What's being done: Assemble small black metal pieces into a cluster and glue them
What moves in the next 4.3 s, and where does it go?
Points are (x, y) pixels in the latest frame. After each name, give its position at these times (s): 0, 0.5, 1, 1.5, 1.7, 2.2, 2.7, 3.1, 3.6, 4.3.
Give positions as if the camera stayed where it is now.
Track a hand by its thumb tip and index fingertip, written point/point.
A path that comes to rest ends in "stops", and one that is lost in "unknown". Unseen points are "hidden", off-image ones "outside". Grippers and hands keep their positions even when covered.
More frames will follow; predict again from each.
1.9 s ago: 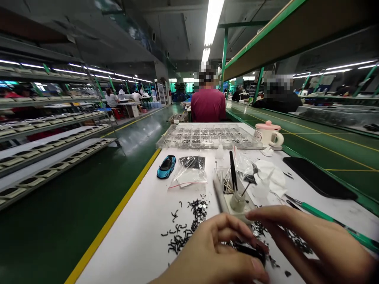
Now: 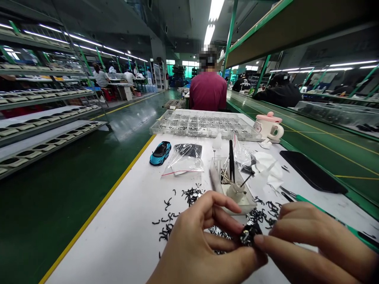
black and silver parts cluster: (250, 234) (252, 244) (253, 231) (251, 230) (255, 227) (258, 233) (252, 232) (251, 230) (254, 235) (243, 231)
left hand: (273, 269)/(237, 216) (259, 262)/(249, 232) (265, 257)/(244, 216) (249, 237)/(233, 209) (251, 241)/(235, 213) (263, 245)/(248, 222) (258, 241)/(254, 227) (260, 243)/(256, 225) (252, 245)/(251, 245) (247, 243)/(250, 228)

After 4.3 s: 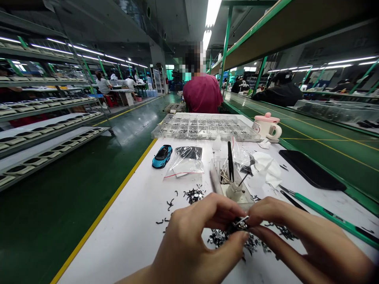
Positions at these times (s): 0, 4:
black and silver parts cluster: (239, 225) (252, 259)
left hand: (242, 236)/(244, 221) (249, 258)/(219, 229)

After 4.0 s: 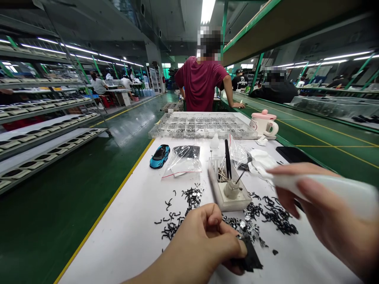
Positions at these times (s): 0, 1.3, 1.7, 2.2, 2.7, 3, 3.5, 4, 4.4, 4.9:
black and silver parts cluster: (248, 256) (247, 255) (246, 254) (247, 254) (247, 250) (246, 244) (251, 245) (246, 235) stops
white glue squeeze bottle: hidden (303, 182) (299, 185) (302, 184) (315, 169) (280, 180) (254, 175) stops
thin metal applicator rod: (239, 177) (263, 208) (262, 210) (262, 209) (264, 172) (240, 178) stops
left hand: (245, 255)/(216, 227) (243, 253)/(216, 229) (241, 249)/(215, 224) (242, 251)/(215, 224) (242, 253)/(217, 232) (239, 254)/(216, 268) (240, 248)/(225, 281) (239, 243)/(226, 281) (233, 239)/(230, 278) (231, 245)/(238, 273)

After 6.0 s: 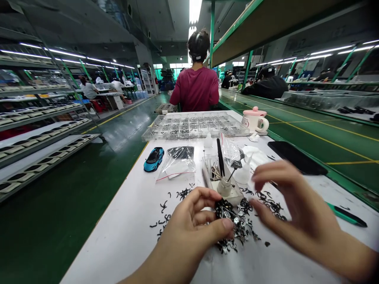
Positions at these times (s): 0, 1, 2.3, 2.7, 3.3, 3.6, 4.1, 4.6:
black and silver parts cluster: (226, 214) (238, 233) (237, 235) (233, 232) (227, 221) (224, 216) (219, 209) (217, 207)
white glue squeeze bottle: (243, 173) hidden (308, 237) (283, 155) (248, 166) stops
left hand: (233, 220)/(220, 201) (234, 256)/(244, 222) (235, 257)/(244, 219) (247, 262)/(240, 220) unknown

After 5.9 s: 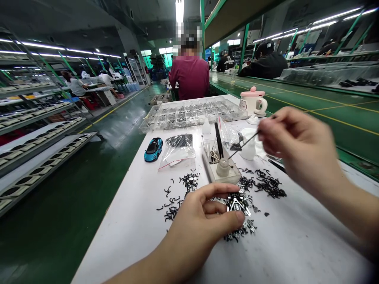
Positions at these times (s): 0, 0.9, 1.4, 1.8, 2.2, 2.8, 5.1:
black and silver parts cluster: (237, 204) (229, 195) (234, 204) (227, 194) (224, 191) (222, 189) hidden
thin metal applicator rod: (248, 142) (252, 178) (241, 152) (222, 157) stops
left hand: (246, 215)/(237, 192) (242, 206)/(231, 186) (243, 212)/(238, 195) (234, 196)/(228, 182) (232, 195)/(225, 178) (231, 194)/(224, 174) unknown
right hand: (253, 129)/(263, 138) (249, 155)/(261, 163) (244, 150)/(244, 149) (250, 218)/(247, 223) (254, 225)/(243, 229) (250, 207)/(251, 214) unknown

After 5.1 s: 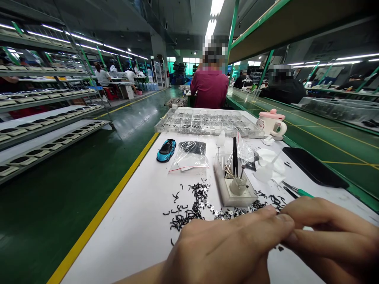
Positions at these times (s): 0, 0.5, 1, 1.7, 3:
black and silver parts cluster: hidden (275, 230) (283, 237) (269, 223) (261, 213)

